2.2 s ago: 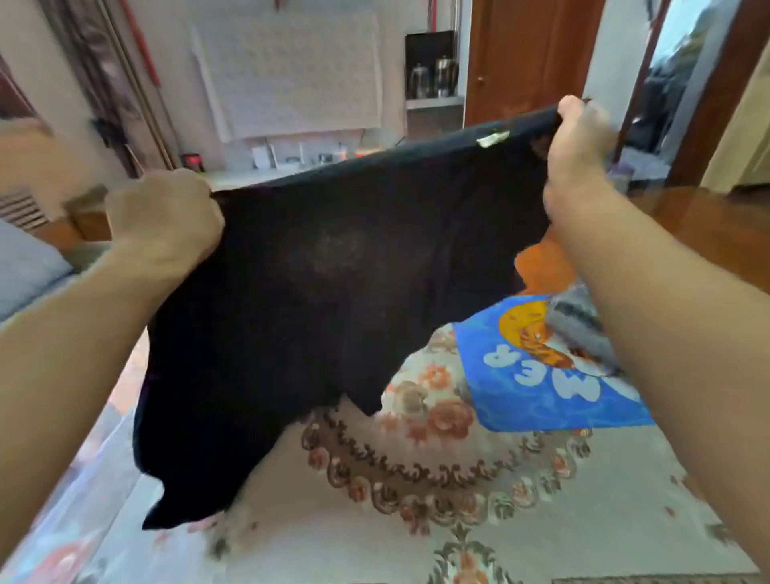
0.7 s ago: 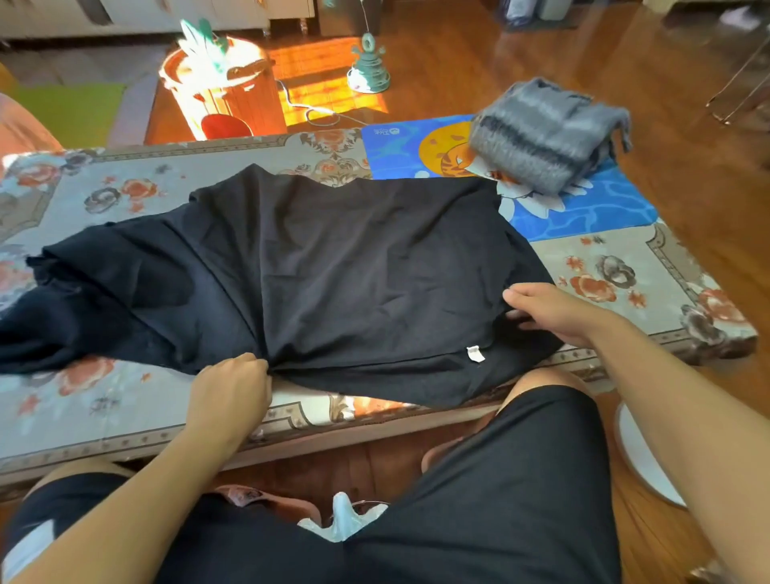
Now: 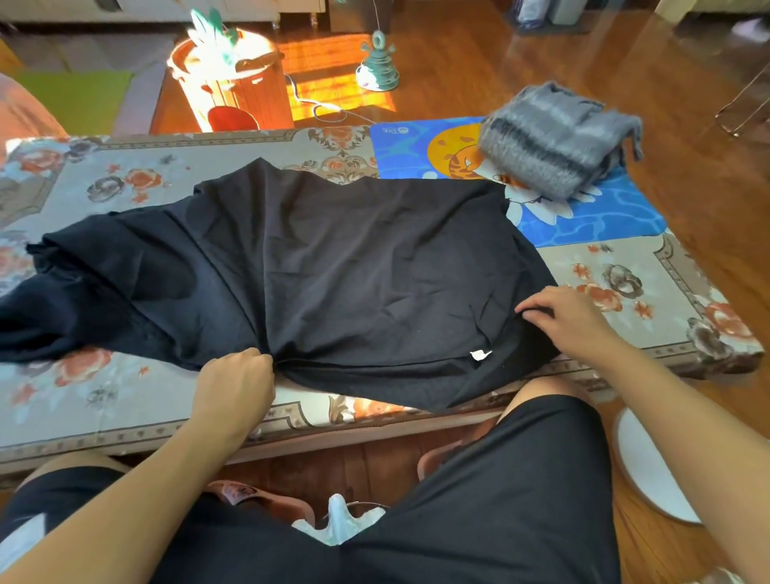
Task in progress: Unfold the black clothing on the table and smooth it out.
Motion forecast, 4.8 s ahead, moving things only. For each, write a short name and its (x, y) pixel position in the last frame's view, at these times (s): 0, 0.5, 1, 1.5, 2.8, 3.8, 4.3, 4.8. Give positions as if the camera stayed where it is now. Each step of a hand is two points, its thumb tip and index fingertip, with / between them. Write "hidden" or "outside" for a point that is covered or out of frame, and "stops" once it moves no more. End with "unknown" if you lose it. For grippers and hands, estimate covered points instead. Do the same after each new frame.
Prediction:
black garment: (319, 279) (312, 279) (312, 260) outside (328, 273) (202, 257) (211, 289) (195, 296)
left hand: (248, 394)/(250, 395) (251, 394)/(253, 393) (239, 344)/(235, 355) outside (254, 412)/(272, 401) outside/(1, 228) (272, 402)/(262, 383) (284, 412)/(294, 407)
right hand: (527, 310)/(517, 310) (473, 306)/(470, 302) (532, 229)/(522, 226) outside (590, 355)/(595, 346) (411, 205)/(416, 213) (313, 363)/(319, 363) (296, 392)/(291, 387)

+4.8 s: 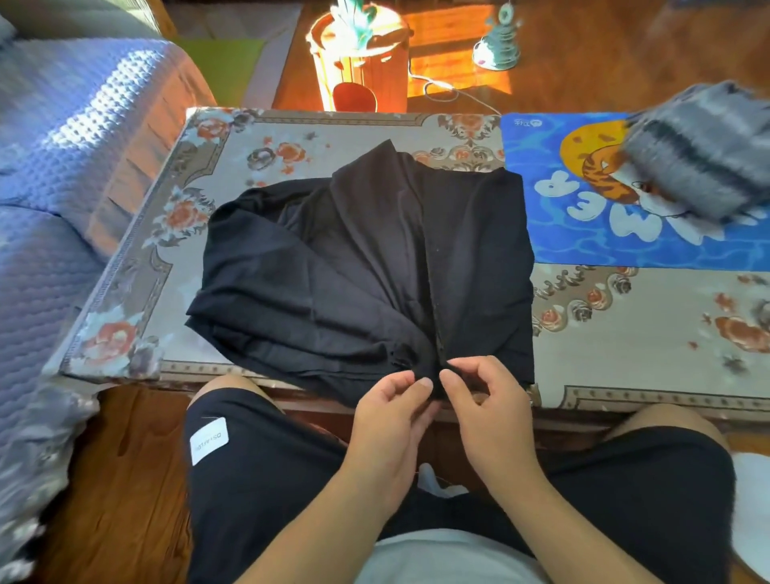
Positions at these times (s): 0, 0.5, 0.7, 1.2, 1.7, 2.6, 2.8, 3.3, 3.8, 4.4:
black garment: (367, 275) (367, 275) (367, 274) (366, 272) (368, 270) (450, 230) (442, 244) (436, 259) (451, 301) (477, 288)
left hand: (428, 387)/(430, 383) (435, 393)/(440, 379) (433, 393)/(437, 378) (424, 390)/(417, 368) (447, 344)/(458, 331) (670, 273)/(636, 248) (653, 281)/(626, 261) (590, 290)/(572, 281) (565, 246)/(579, 208) (495, 234)/(523, 238)
right hand: (444, 373)/(444, 368) (445, 387)/(440, 374) (444, 390)/(441, 369) (448, 401)/(443, 376) (485, 353)/(488, 349) (747, 223)/(766, 215) (728, 220)/(734, 214) (725, 217)/(743, 205) outside outside

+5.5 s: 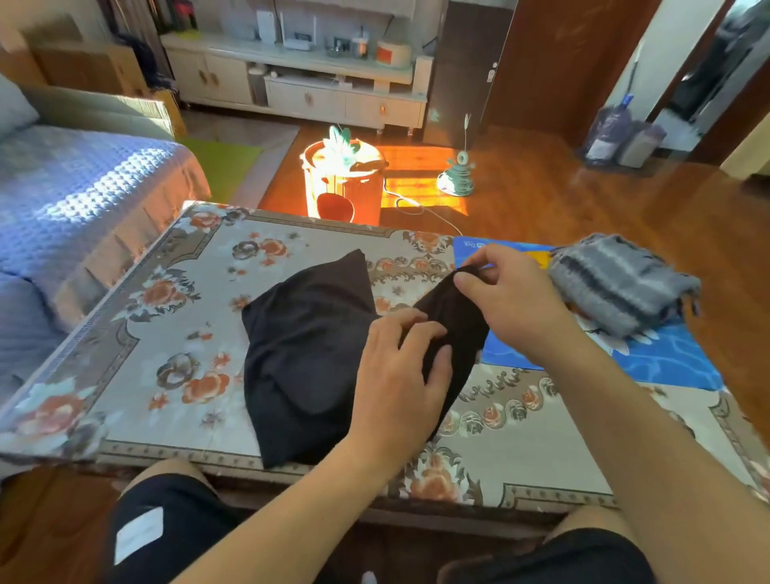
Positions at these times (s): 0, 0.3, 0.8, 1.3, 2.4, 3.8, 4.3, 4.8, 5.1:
black garment: (337, 355) (331, 357) (358, 359) (347, 368) (343, 330) (348, 300) (370, 348) (363, 334) (363, 329)
left hand: (442, 346)/(437, 332) (432, 337)/(414, 321) (333, 369)/(351, 364) (354, 487)/(340, 494) (399, 351)/(404, 343) (415, 346)/(412, 330) (408, 281)/(406, 265) (375, 387)/(373, 364) (397, 379)/(397, 370)
right hand: (459, 271)/(460, 274) (463, 278)/(464, 282) (508, 301)/(506, 299) (483, 342)/(478, 337) (448, 314)/(442, 308) (473, 305)/(468, 299) (418, 268)/(417, 282) (433, 281)/(424, 275) (452, 274)/(444, 267)

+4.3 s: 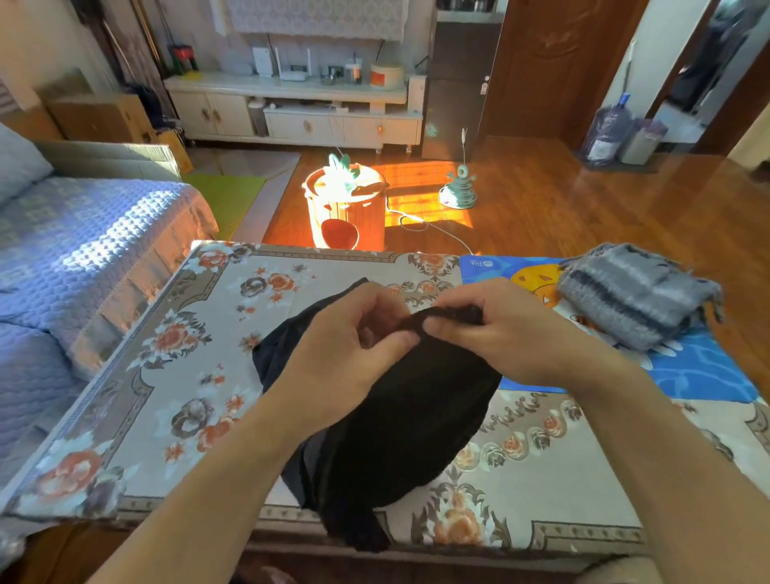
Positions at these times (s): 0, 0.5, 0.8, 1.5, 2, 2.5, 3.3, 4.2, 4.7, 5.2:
black garment: (379, 409) (372, 385) (371, 380) (379, 393) (384, 402) (385, 398) (372, 398) (358, 421) (377, 399) outside
left hand: (413, 335)/(409, 321) (388, 437)/(385, 413) (410, 429)/(409, 419) (398, 412)/(373, 377) (295, 467)/(337, 423) (345, 434)/(340, 444) (236, 380)/(238, 375) (199, 415)/(211, 426) (223, 302)/(226, 290) outside
right hand: (422, 322)/(422, 335) (439, 328)/(429, 323) (458, 319)/(450, 313) (461, 319)/(453, 312) (468, 302)/(464, 301) (467, 303)/(461, 303) (512, 312)/(515, 313) (493, 407)/(488, 403) (438, 359)/(445, 368) outside

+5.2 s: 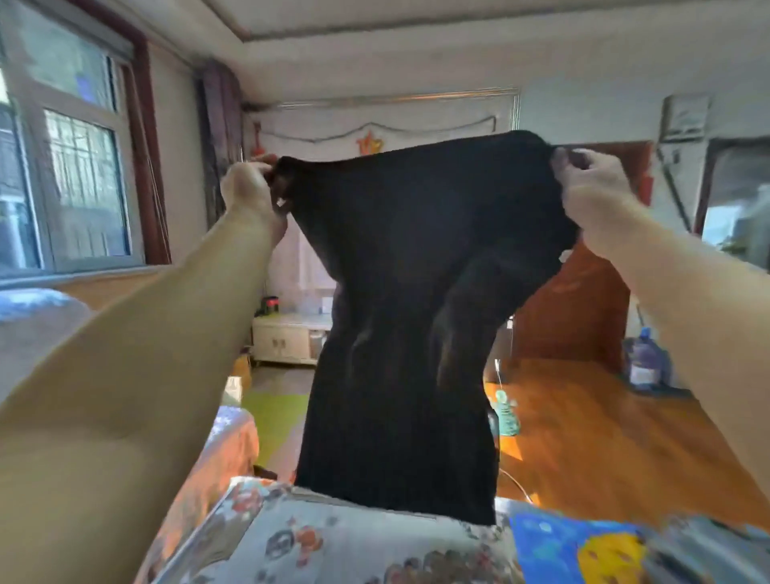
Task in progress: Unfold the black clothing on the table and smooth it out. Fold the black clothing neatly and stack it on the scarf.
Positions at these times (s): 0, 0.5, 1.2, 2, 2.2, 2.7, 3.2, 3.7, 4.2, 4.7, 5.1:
black garment: (415, 313) outside outside outside outside outside outside outside outside stops
left hand: (266, 183)/(272, 161) outside outside outside outside outside outside outside outside stops
right hand: (563, 147)/(551, 171) outside outside outside outside outside outside outside outside outside outside

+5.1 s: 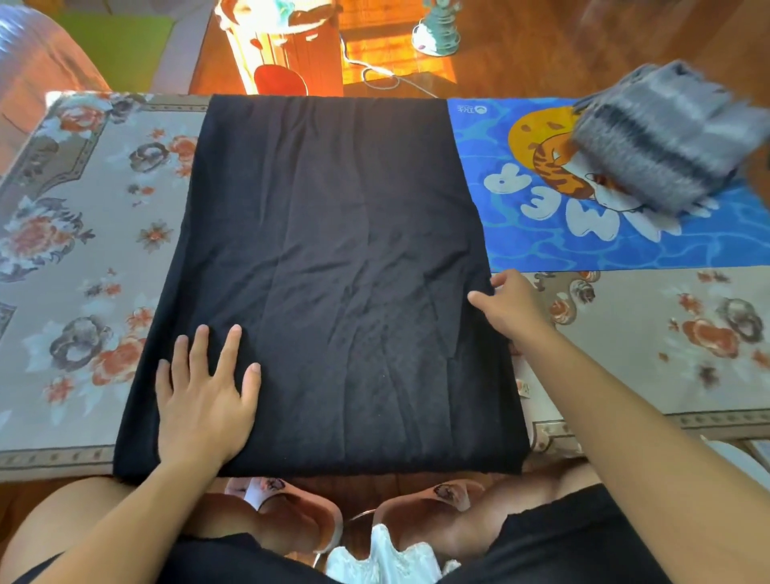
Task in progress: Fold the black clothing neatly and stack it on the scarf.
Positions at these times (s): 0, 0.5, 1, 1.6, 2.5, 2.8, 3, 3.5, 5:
black garment: (327, 287) (327, 291) (322, 289) (325, 292) (331, 304) (331, 313) (332, 322) (312, 368) (331, 271)
left hand: (250, 364)/(228, 327) (250, 365)/(228, 329) (249, 365)/(228, 328) (250, 366)/(228, 328) (150, 464)/(112, 474) (168, 475)/(171, 461) (149, 485)/(167, 463) (26, 493)/(13, 455) (193, 211)/(168, 190)
right hand: (471, 290)/(492, 281) (481, 314)/(491, 320) (467, 330)/(460, 313) (493, 322)/(499, 338) (503, 444)/(514, 454) (493, 443)/(486, 446) (498, 447)/(498, 445) (582, 439)/(557, 426) (445, 201)/(460, 173)

